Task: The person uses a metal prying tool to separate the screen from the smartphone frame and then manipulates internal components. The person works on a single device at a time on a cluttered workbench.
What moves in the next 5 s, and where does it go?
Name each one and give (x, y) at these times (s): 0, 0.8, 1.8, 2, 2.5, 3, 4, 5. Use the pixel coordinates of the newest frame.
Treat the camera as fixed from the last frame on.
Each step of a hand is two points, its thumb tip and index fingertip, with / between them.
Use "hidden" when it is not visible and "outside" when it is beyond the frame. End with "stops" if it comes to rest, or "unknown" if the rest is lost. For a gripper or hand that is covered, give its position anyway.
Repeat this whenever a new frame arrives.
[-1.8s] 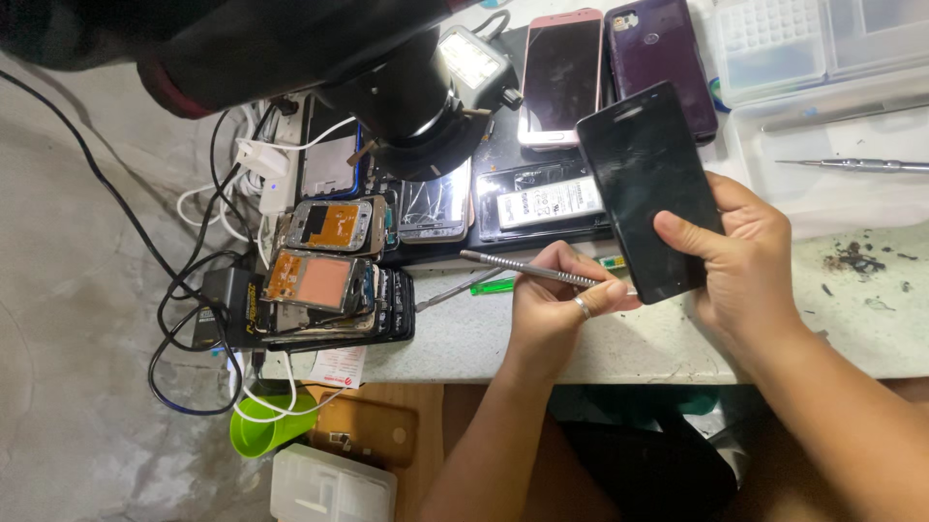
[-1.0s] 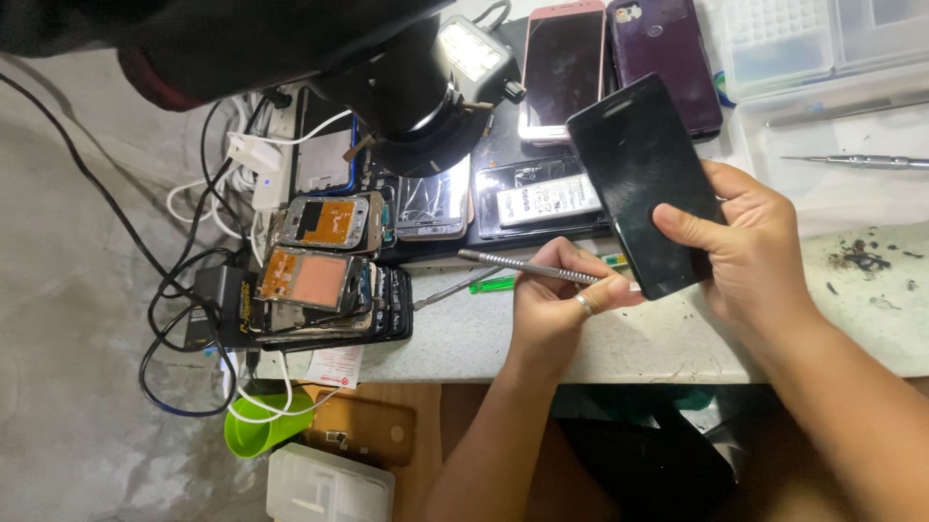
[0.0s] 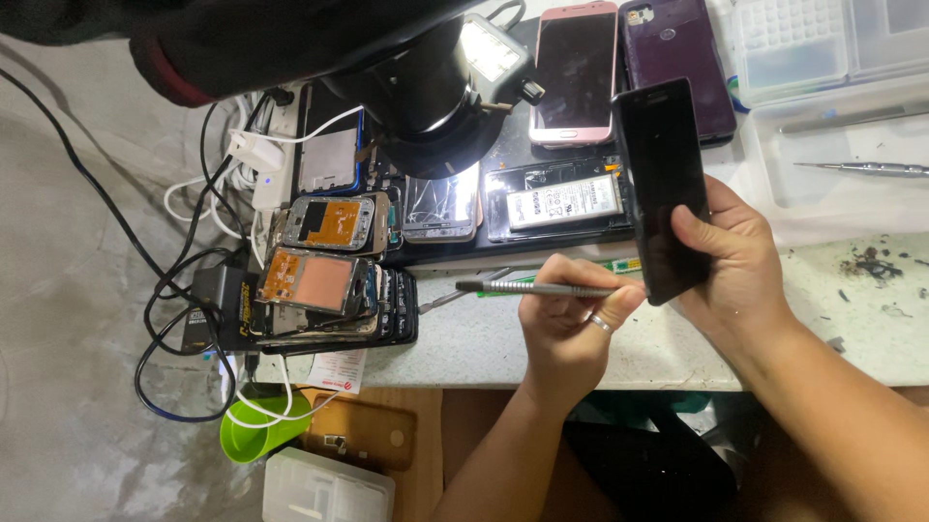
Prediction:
black Samsung smartphone: (663, 188) (677, 187) (642, 205) (650, 188) (637, 202) (641, 200) (659, 191) (650, 205)
metal prying tool: (546, 289) (531, 291) (542, 275) (528, 281) (542, 277) (547, 279) (532, 288) (540, 276)
left hand: (636, 295)/(614, 287) (617, 292)/(594, 283) (620, 286)/(601, 277) (606, 284)/(583, 278) (619, 291)/(601, 286) (624, 292)/(606, 288) (612, 289)/(592, 285) (607, 284)/(594, 277)
right hand: (678, 206)/(660, 171) (684, 210)/(686, 178) (652, 233)/(646, 172) (657, 220)/(658, 170) (649, 230)/(643, 186) (652, 220)/(646, 180) (668, 212)/(667, 178) (660, 226)/(656, 185)

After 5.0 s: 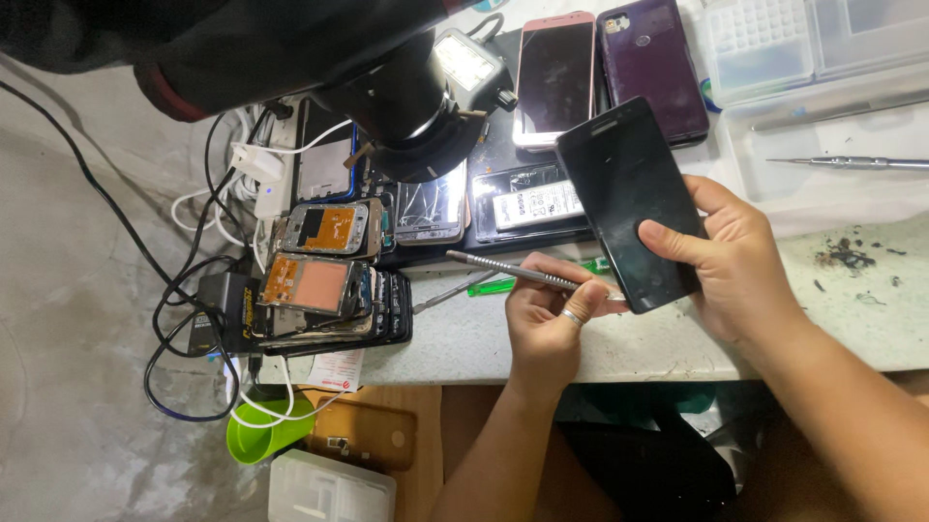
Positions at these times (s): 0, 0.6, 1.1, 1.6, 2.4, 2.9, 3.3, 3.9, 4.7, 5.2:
black Samsung smartphone: (636, 204) (642, 192) (644, 198) (664, 208) (644, 281) (663, 278) (672, 277) (673, 283) (676, 300) (690, 318)
metal prying tool: (531, 276) (510, 280) (506, 281) (496, 291) (512, 281) (523, 279) (526, 268) (533, 269) (578, 375) (617, 467)
left hand: (596, 282)/(583, 276) (571, 276)/(561, 275) (569, 273)/(556, 272) (567, 279)/(551, 272) (580, 300)/(568, 292) (596, 292)/(574, 259) (601, 289)/(575, 274) (615, 303)/(584, 288) (621, 358)/(618, 355) (660, 397)/(635, 404)
right hand: (645, 225)/(642, 185) (645, 214)/(650, 178) (647, 219)/(653, 189) (660, 247)/(673, 224) (667, 327)/(657, 346) (638, 301)/(628, 274) (646, 299)/(643, 287) (658, 300)/(669, 291) (689, 329)/(698, 315) (753, 359)/(740, 316)

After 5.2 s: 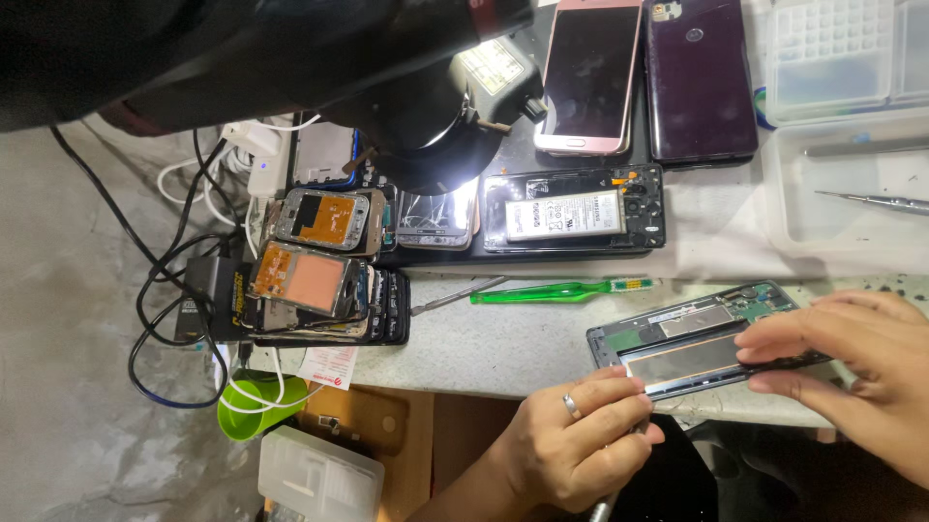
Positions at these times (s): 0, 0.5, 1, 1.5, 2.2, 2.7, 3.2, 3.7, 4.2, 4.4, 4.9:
black Samsung smartphone: (701, 339) (697, 341) (696, 339) (692, 337) (695, 343) (689, 341) (696, 282) (673, 270) (667, 271) (664, 275) (663, 285)
metal prying tool: (610, 493) (613, 502) (611, 502) (609, 506) (602, 499) (598, 495) (520, 282) (527, 221) (526, 232) (525, 234) (558, 236)
left hand: (662, 426)/(635, 431) (668, 433)/(639, 441) (663, 425)/(636, 437) (661, 431)/(636, 439) (661, 435)/(633, 450) (647, 434)/(623, 439) (602, 298)/(568, 272) (603, 254)/(571, 222) (596, 257)/(567, 238) (595, 253)/(564, 235) (628, 270)/(600, 248)
right hand: (760, 383)/(753, 338) (745, 395)/(724, 348) (763, 389)/(718, 353) (747, 389)/(735, 340) (787, 399)/(783, 358) (789, 391)/(783, 347) (666, 322)/(660, 277) (652, 292)/(662, 265) (653, 297)/(661, 262) (652, 294)/(660, 254) (648, 300)/(655, 266)

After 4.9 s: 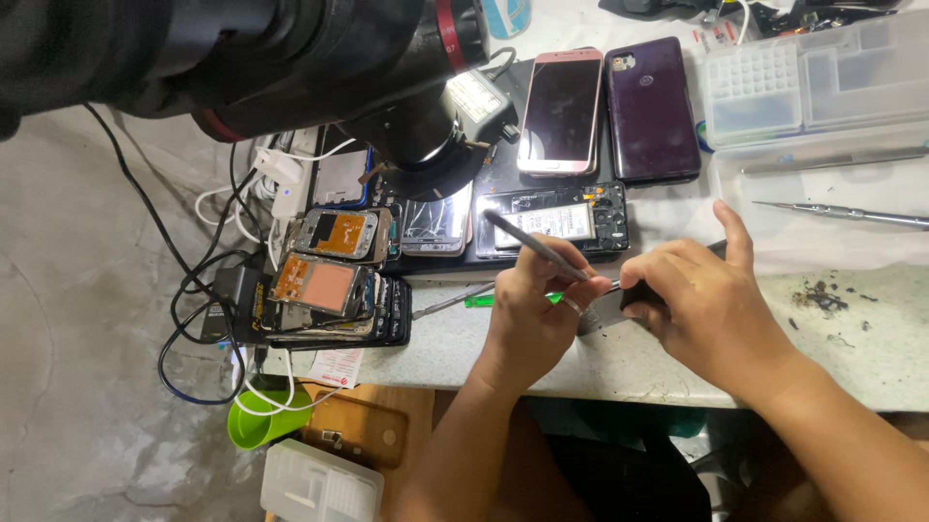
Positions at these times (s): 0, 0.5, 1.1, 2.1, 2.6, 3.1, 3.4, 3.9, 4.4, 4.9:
black Samsung smartphone: (639, 293) (641, 297) (668, 289) (650, 289) stops
metal prying tool: (543, 249) (554, 250) (562, 260) (551, 246) (554, 247) (546, 274) (535, 265) (547, 247) (562, 245) (577, 239)
left hand: (606, 279)/(580, 259) (613, 285)/(590, 264) (627, 292)/(601, 276) (606, 270)/(596, 264) (610, 268)/(597, 262) (593, 275)/(582, 272) (593, 275)/(580, 268) (609, 270)/(596, 261) (621, 270)/(609, 263) (627, 265)/(611, 258)
right hand: (629, 310)/(631, 277) (631, 315)/(632, 284) (643, 320)/(674, 235) (624, 319)/(651, 268) stops

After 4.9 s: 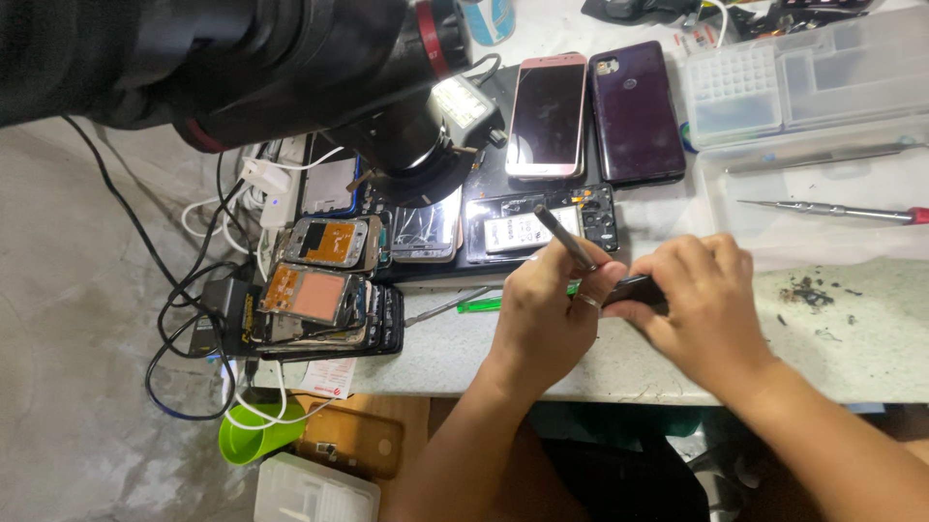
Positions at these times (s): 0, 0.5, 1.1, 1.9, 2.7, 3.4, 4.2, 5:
metal prying tool: (568, 242) (551, 240) (527, 246) (520, 248) (536, 244) (582, 227) (551, 242) (541, 241)
left hand: (618, 267)/(601, 260) (593, 258)/(572, 232) (571, 256)/(553, 242) (568, 251)/(545, 242) (579, 253)/(559, 239) (618, 250)/(590, 231) (589, 256)/(586, 250) (584, 247)/(577, 244)

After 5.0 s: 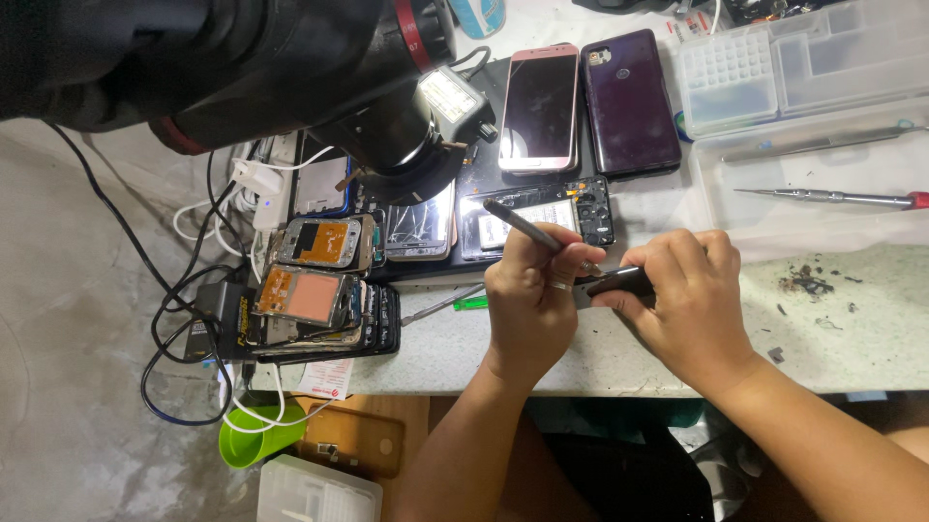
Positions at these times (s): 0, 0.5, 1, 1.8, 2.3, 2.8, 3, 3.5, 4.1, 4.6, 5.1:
metal prying tool: (536, 235) (523, 231) (545, 225) (570, 216) (584, 215) (607, 218) (572, 217) (488, 229) (504, 268) (508, 261) (535, 313)
left hand: (579, 240)/(573, 237) (572, 238)/(565, 236) (578, 244)/(578, 232) (607, 238)/(596, 232) (616, 240)/(602, 235) (626, 252)/(615, 244) (606, 241)/(599, 236) (540, 247)/(538, 239) (565, 278)/(537, 260) (568, 273)/(539, 259) (597, 298)/(566, 290)

